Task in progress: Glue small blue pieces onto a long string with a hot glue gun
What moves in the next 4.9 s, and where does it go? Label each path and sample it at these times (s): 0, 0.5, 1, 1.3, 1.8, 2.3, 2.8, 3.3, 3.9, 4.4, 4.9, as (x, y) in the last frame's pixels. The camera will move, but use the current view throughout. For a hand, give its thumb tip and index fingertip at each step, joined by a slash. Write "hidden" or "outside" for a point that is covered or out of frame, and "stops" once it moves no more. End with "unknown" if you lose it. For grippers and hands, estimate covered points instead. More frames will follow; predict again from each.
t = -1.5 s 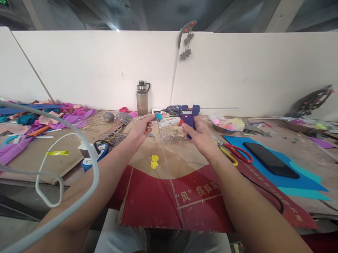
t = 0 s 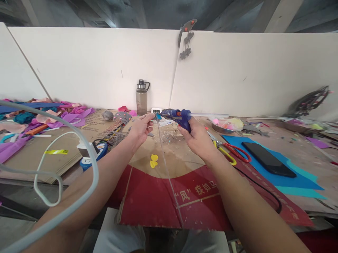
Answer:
blue hot glue gun: (179, 117) (188, 119) (184, 125) (181, 128) (176, 134) stops
long string with small blue pieces: (158, 117) (157, 116) (163, 118) (165, 120) (169, 124) (169, 125) (170, 127) stops
left hand: (157, 114)/(153, 116) (155, 114)/(152, 117) (160, 115)/(159, 118) (163, 116)/(161, 120) (168, 120)/(165, 124) (169, 121)/(166, 125) (170, 124)/(167, 129) (170, 126)/(169, 127) (168, 125)/(165, 128) (169, 125)/(168, 126) (169, 127)/(168, 129)
right hand: (180, 127)/(178, 118) (184, 126)/(186, 125) (173, 122)/(178, 125) (167, 124)/(172, 125) (171, 123)/(175, 128) (174, 123)/(178, 125) (174, 124)/(173, 125) stops

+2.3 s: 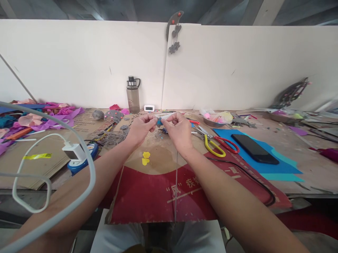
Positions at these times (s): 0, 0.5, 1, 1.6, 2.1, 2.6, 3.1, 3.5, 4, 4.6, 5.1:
long string with small blue pieces: (159, 122) (160, 124) (160, 124) (159, 124) (161, 124) (160, 125) (157, 122) (158, 123) (159, 123) (160, 124) (150, 114)
left hand: (158, 118)/(156, 122) (160, 121)/(157, 126) (160, 123)/(159, 124) (158, 123)/(155, 125) (159, 122)/(158, 123) (159, 125)/(159, 126) (157, 121)/(155, 123) (159, 121)/(156, 124) (158, 121)/(157, 124) (160, 122)/(158, 124) (150, 112)/(147, 114)
right hand: (163, 120)/(168, 122) (164, 121)/(163, 122) (164, 122)/(163, 124) (164, 122)/(165, 123) (165, 121)/(164, 122) (164, 123)/(163, 123) (162, 122)/(162, 121) (165, 119)/(163, 123) (163, 122)/(162, 125) (164, 125)/(163, 125) (154, 131)/(155, 139)

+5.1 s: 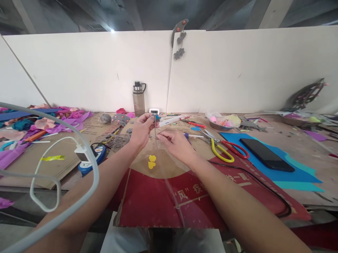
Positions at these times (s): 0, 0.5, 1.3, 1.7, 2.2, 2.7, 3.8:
blue hot glue gun: hidden (178, 137) (172, 118) (169, 119) stops
long string with small blue pieces: (157, 118) (151, 115) (146, 115) stops
left hand: (157, 116)/(154, 118) (150, 113)/(148, 114) (146, 114)/(143, 118) stops
right hand: (160, 135)/(161, 143) (181, 140)/(184, 143) (172, 132)/(170, 122) (171, 133)/(168, 121) (172, 133)/(169, 122) (172, 132)/(169, 124) (172, 133)/(170, 128)

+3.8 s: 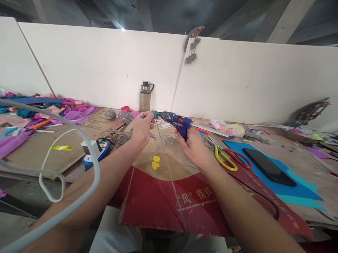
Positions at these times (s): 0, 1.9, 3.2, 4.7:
blue hot glue gun: (178, 122) (182, 120) (185, 137) hidden
long string with small blue pieces: (155, 115) (157, 116) (160, 116) (176, 130)
left hand: (157, 114)/(152, 117) (157, 115)/(153, 118) (161, 115)/(158, 118) (175, 130)/(175, 129)
right hand: (180, 135)/(178, 130) (181, 134)/(178, 127) (184, 140)/(190, 141) (178, 131)/(179, 132)

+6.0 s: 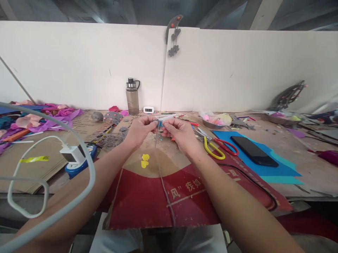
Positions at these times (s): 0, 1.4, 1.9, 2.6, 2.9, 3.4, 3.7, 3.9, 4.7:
long string with small blue pieces: (160, 124) (163, 127) (154, 120) (161, 124) (159, 123) (158, 123) (161, 126) (163, 125) (159, 127)
left hand: (159, 122)/(157, 125) (161, 126)/(160, 125) (152, 120)/(152, 120) (159, 123)/(158, 122) (158, 122)/(157, 123) (155, 122)/(155, 121) (161, 124)/(160, 125) (162, 124)/(162, 126) (160, 124)/(158, 126)
right hand: (164, 124)/(163, 125) (166, 128)/(166, 130) (162, 125)/(158, 122) (164, 124)/(162, 125) (167, 122)/(168, 120) (158, 126)/(166, 122) (165, 123)/(166, 122) (166, 122)/(164, 124) (164, 124)/(163, 128)

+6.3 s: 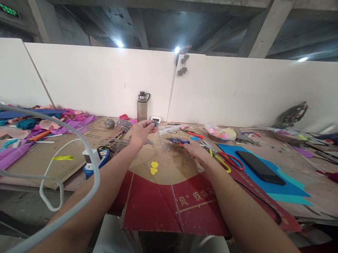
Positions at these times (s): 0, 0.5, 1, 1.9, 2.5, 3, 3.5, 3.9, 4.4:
blue hot glue gun: (180, 142) (189, 121) (182, 124) (177, 127) (176, 127) (175, 127) (175, 128) (172, 130) (176, 127)
right hand: (183, 145)/(185, 148) (183, 132)/(186, 129) (180, 134)/(180, 124) (177, 137)/(177, 128) (177, 137)/(176, 128) (177, 137)/(176, 129) (177, 137)/(176, 130) (176, 139)/(174, 129) (178, 137)/(177, 127)

